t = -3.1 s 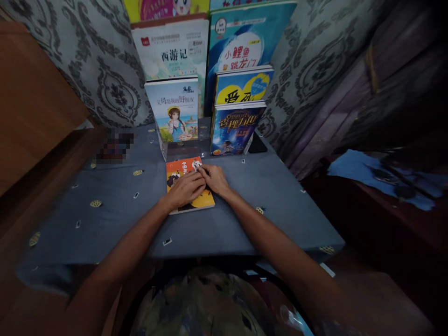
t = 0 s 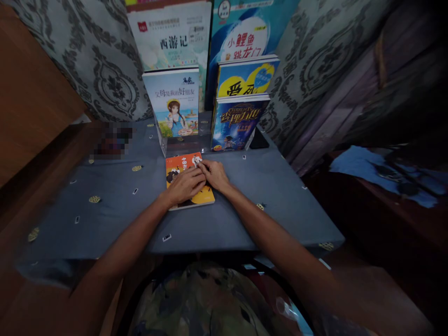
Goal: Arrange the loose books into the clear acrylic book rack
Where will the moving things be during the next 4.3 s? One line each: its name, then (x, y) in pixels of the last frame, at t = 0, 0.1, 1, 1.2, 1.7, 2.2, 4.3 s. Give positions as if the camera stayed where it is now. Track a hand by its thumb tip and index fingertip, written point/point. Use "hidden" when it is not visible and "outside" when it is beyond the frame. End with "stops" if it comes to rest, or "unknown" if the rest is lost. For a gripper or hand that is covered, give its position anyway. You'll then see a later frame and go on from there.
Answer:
left hand: (205, 181)/(206, 185) (206, 181)/(205, 185) (188, 167)/(191, 162) (185, 167)/(185, 160) (187, 169)/(187, 161) (185, 173)/(186, 164) unknown
right hand: (199, 164)/(197, 171) (199, 164)/(197, 171) (199, 160)/(194, 156) (195, 162)/(189, 157) (195, 163)/(190, 158) (198, 185)/(195, 175) (196, 176)/(202, 160)

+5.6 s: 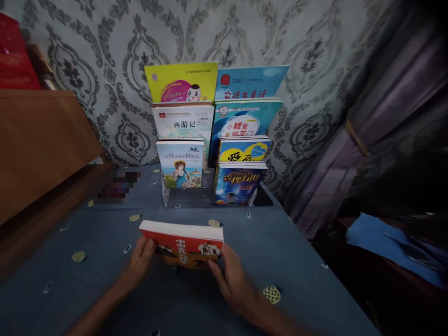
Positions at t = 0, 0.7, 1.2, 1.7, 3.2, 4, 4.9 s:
orange illustrated book: (182, 247) (184, 244) (187, 242) (187, 252) (187, 175) stops
right hand: (211, 260)/(206, 236) (211, 258)/(205, 244) (208, 256)/(202, 242) (206, 255)/(203, 232) (200, 181)/(198, 171) stops

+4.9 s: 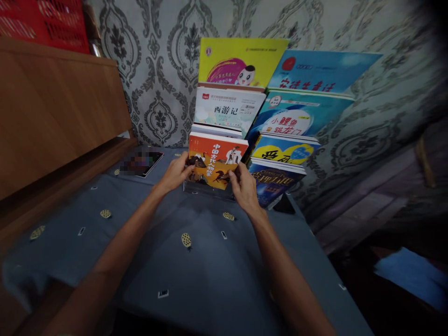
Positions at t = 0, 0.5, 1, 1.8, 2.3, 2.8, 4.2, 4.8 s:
orange illustrated book: (215, 161) (210, 162) (210, 162) (207, 173) (208, 173) (207, 174) stops
black book with colorful pictures: (141, 162) (141, 162) (141, 162) (141, 162) (141, 162) (141, 162) (138, 168) (146, 188)
left hand: (194, 166)/(194, 160) (191, 164)/(192, 157) (190, 166)/(192, 157) (188, 166)/(189, 163) (189, 168)/(190, 166) (188, 168)/(189, 165) (150, 178)/(145, 178) (163, 197)/(154, 200)
right hand: (229, 172)/(228, 161) (228, 172)/(224, 160) (226, 173)/(223, 162) (227, 177)/(226, 167) (227, 178)/(225, 167) (225, 179)/(224, 166) (213, 209)/(211, 195) (212, 210)/(209, 197)

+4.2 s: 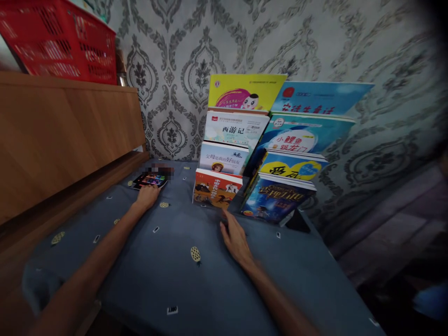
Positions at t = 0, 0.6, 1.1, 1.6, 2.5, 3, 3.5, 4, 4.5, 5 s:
black book with colorful pictures: (150, 180) (158, 199) (159, 199) (165, 213) (183, 240) (210, 251) stops
left hand: (160, 189)/(155, 189) (173, 208)/(164, 212) (161, 198)/(160, 189) (166, 212)/(165, 200) (182, 236)/(181, 219) (214, 256)/(220, 234) outside/(301, 310) (199, 224)/(200, 213) stops
right hand: (222, 223)/(220, 209) (221, 224)/(217, 211) (221, 224)/(217, 212) (221, 224)/(216, 213) (220, 224)/(215, 215) (217, 223)/(213, 217) (218, 223)/(213, 218) (212, 228)/(206, 219) (207, 232)/(208, 218) (215, 230)/(215, 219)

